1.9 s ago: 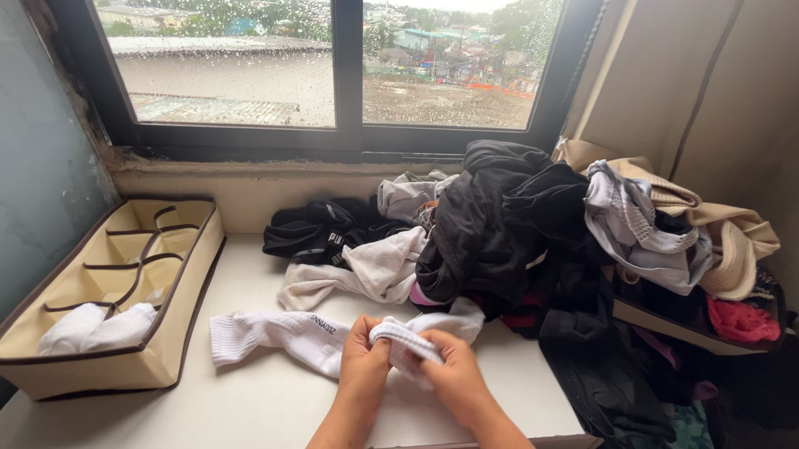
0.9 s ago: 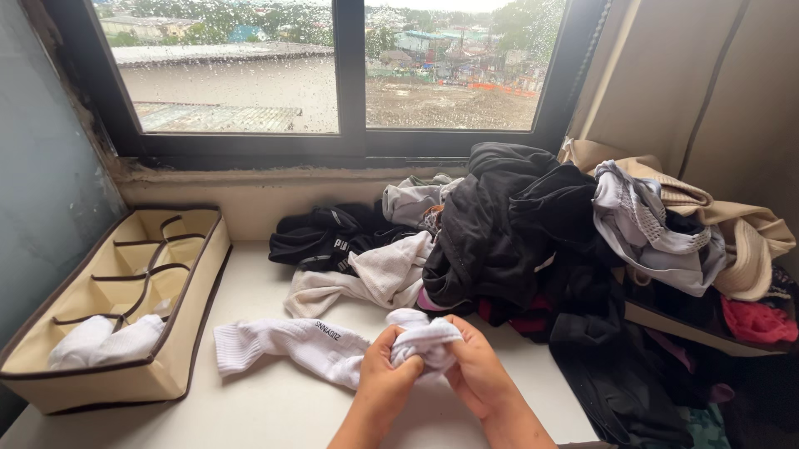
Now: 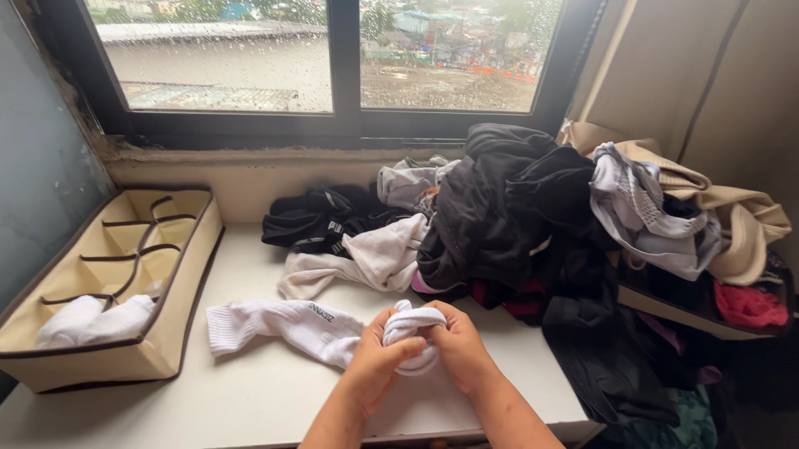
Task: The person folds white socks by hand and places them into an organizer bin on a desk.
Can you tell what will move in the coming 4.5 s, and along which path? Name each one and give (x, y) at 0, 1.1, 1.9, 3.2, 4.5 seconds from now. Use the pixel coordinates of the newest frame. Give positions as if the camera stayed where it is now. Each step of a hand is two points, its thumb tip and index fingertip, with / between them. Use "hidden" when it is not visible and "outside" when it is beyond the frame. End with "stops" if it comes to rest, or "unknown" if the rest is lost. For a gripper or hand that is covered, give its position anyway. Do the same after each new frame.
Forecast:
white crew sock with black lettering: (411, 334) (423, 330) (403, 323) (468, 330) (444, 305)
left hand: (417, 344)/(413, 314) (405, 320)/(429, 318) (326, 300)/(332, 310) (474, 331)/(470, 321) (353, 314)/(354, 301)
right hand: (422, 326)/(414, 322) (425, 311)/(425, 307) (509, 298)/(495, 309) (485, 330)/(485, 307) (537, 313)/(535, 308)

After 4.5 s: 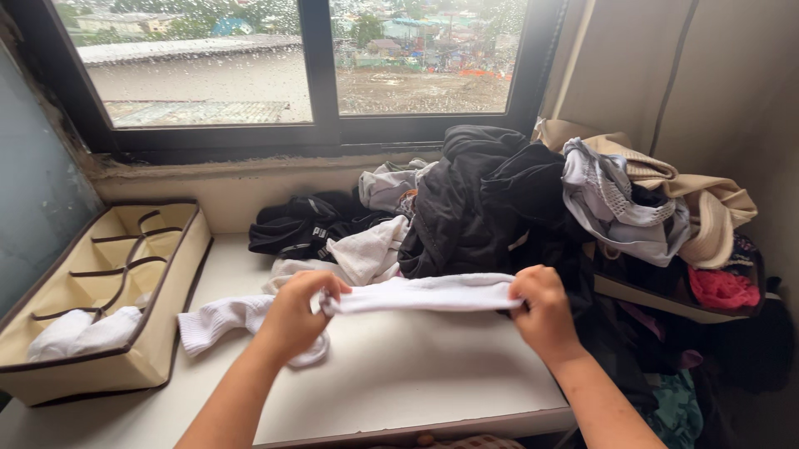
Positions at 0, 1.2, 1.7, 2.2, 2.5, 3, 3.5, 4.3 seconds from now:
white crew sock with black lettering: (424, 294) (341, 380) (404, 347) stops
white crew sock with black lettering: (243, 317) (234, 339) (239, 304) (375, 320) (396, 350) (411, 355) (410, 326) (406, 324)
left hand: (338, 308)/(337, 296) (223, 337)/(214, 296) (198, 308)/(196, 294) (338, 299)/(330, 300) (357, 363)/(348, 350) (388, 378)/(373, 360) (365, 317)/(366, 310) (363, 298)/(373, 303)
right hand: (515, 297)/(512, 292) (368, 352)/(369, 340) (343, 274)/(332, 267) (471, 295)/(462, 281) (493, 337)/(484, 329) (474, 324)/(478, 316) (494, 295)/(488, 292) (476, 295)/(478, 289)

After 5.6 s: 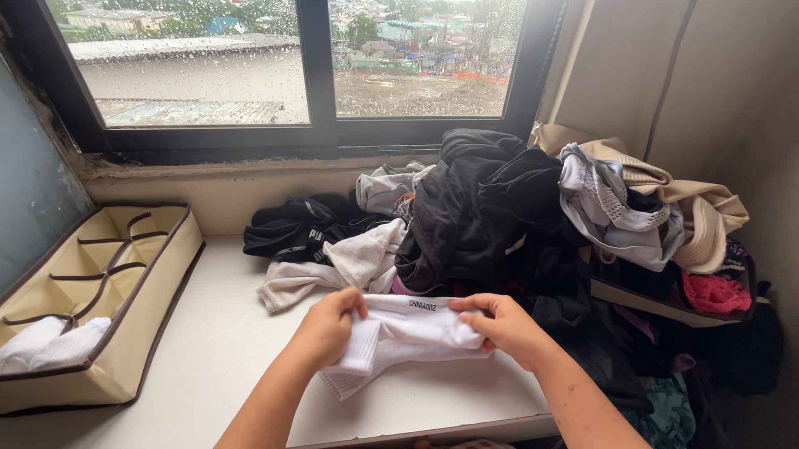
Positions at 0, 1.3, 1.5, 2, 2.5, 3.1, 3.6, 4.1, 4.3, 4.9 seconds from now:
white crew sock with black lettering: (406, 355) (399, 354) (395, 363) (425, 370) (377, 366) (391, 386) (392, 402) (380, 433) (354, 440) (351, 425)
white crew sock with black lettering: (406, 323) (405, 335) (403, 338) (429, 338) (395, 339) (411, 344) (408, 346) (404, 352) (388, 358) (393, 355)
left hand: (349, 310)/(361, 309) (370, 375)/(366, 356) (376, 379)/(364, 369) (413, 365)/(401, 321) (413, 366)/(410, 328) (389, 364)/(384, 323) (389, 376)/(382, 331) (399, 387)/(386, 340) (402, 389)/(359, 337) (380, 368)/(366, 355)
right hand: (463, 321)/(452, 312) (469, 335)/(446, 309) (466, 338)/(443, 309) (469, 334)/(478, 298) (427, 336)/(416, 310) (442, 325)/(444, 296) (432, 329)/(432, 300) (422, 326)/(420, 303) (404, 339)/(394, 316) (400, 354)/(404, 315)

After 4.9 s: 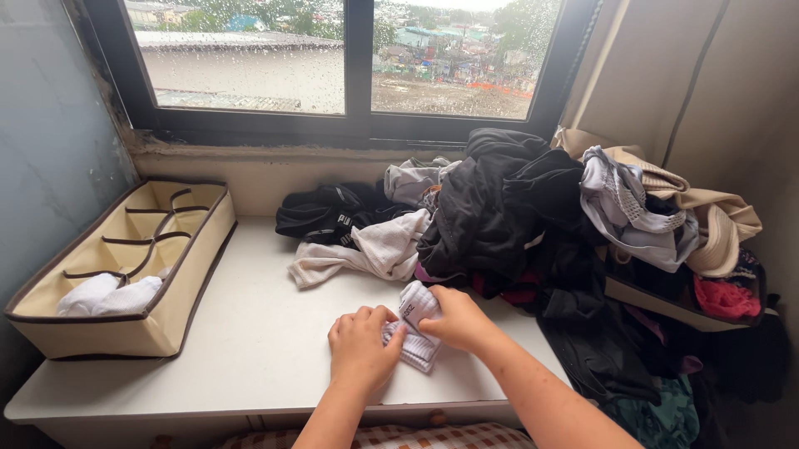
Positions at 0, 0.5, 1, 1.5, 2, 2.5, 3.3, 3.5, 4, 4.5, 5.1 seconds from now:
white crew sock with black lettering: (416, 331) (420, 330) (423, 327) (410, 324) (398, 312) (402, 337) (427, 295) (425, 294) (433, 296) (434, 286) (437, 296)
white crew sock with black lettering: (416, 324) (420, 323) (423, 322) (410, 320) (398, 312) (402, 337) (427, 295) (425, 294) (433, 296) (434, 286) (437, 296)
left hand: (405, 333)/(391, 322) (398, 322)/(390, 321) (410, 342)/(394, 334) (398, 338)/(391, 334) (387, 312)/(392, 310) (396, 301)/(394, 305) (404, 282)/(413, 267) (409, 281)/(414, 269) (431, 312)/(419, 282) (428, 305)/(421, 278) (426, 328)/(432, 297)
right hand: (422, 324)/(427, 291) (427, 312)/(430, 305) (428, 318)/(431, 287) (411, 357)/(417, 302) (393, 339)/(415, 281) (425, 352)/(406, 331) (454, 294)/(453, 283) (450, 289)/(434, 292) (444, 300)/(429, 297) (447, 291)/(434, 284) (463, 288)/(434, 289)

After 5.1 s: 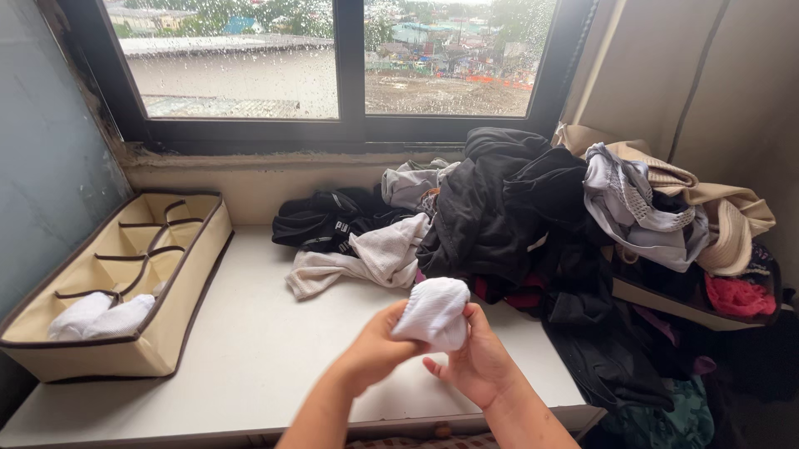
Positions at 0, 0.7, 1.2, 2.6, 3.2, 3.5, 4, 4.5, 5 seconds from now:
white crew sock with black lettering: (433, 313) (420, 316) (327, 307) (113, 277) (112, 268) stops
white crew sock with black lettering: (433, 313) (420, 316) (327, 307) (113, 277) (112, 268) stops
long off-white sock: (391, 249) (391, 249) (391, 249) (391, 249) (391, 249) (377, 274) (274, 299) (417, 309) (321, 305)
long off-white sock: (321, 269) (321, 269) (321, 269) (321, 269) (321, 269) (321, 269) (321, 269) (321, 269) (309, 285)
dark gray-black garment: (479, 210) (479, 210) (479, 210) (479, 210) (479, 210) (479, 210) (479, 210) (468, 189) (476, 182)
left hand: (424, 345)/(430, 312) (387, 298)/(399, 296) (358, 304)/(351, 267) (114, 272)/(104, 259) (360, 267)/(375, 234) (341, 287)/(341, 279) (210, 347)/(208, 345) (395, 292)/(382, 242) (222, 336)/(221, 338)
right hand: (462, 301)/(432, 302) (422, 311)/(422, 289) (363, 283)/(348, 287) (341, 303)/(344, 283) (396, 277)/(399, 264) (357, 290)/(383, 249) (399, 260)/(399, 258) (454, 235)/(447, 236) (466, 222)/(460, 232)

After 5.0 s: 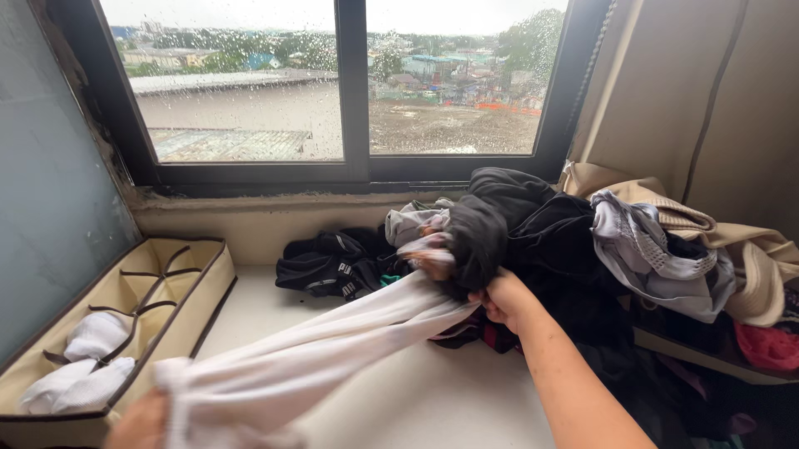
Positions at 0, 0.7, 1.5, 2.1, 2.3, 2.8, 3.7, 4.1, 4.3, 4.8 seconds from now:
long off-white sock: (325, 355) (235, 263) (426, 319) (352, 348) (343, 337) (414, 331) (237, 290) (359, 363) (373, 357) (387, 350)
long off-white sock: (312, 334) (150, 346) (281, 361) (251, 364) (229, 370) (225, 355) stops
dark gray-black garment: (487, 231) (488, 228) (489, 228) (490, 232) (483, 231) (477, 231) (470, 234) (460, 242) stops
left hand: (220, 391)/(219, 392) (372, 328)/(359, 300) (456, 301)/(434, 284) (253, 315)/(239, 306) (203, 280)/(184, 263) (404, 356)/(393, 315) (222, 261)/(229, 270) (345, 327)/(349, 313) (336, 395)/(340, 365) (356, 375)/(354, 369)
right hand: (477, 270)/(471, 281) (478, 257)/(470, 264) (480, 256)/(474, 262) (484, 250)/(474, 257) (474, 254)/(474, 258) (471, 255)/(460, 259) (466, 262)/(472, 260) (363, 379)/(366, 329) (401, 354)/(391, 333) (401, 354)/(410, 336)

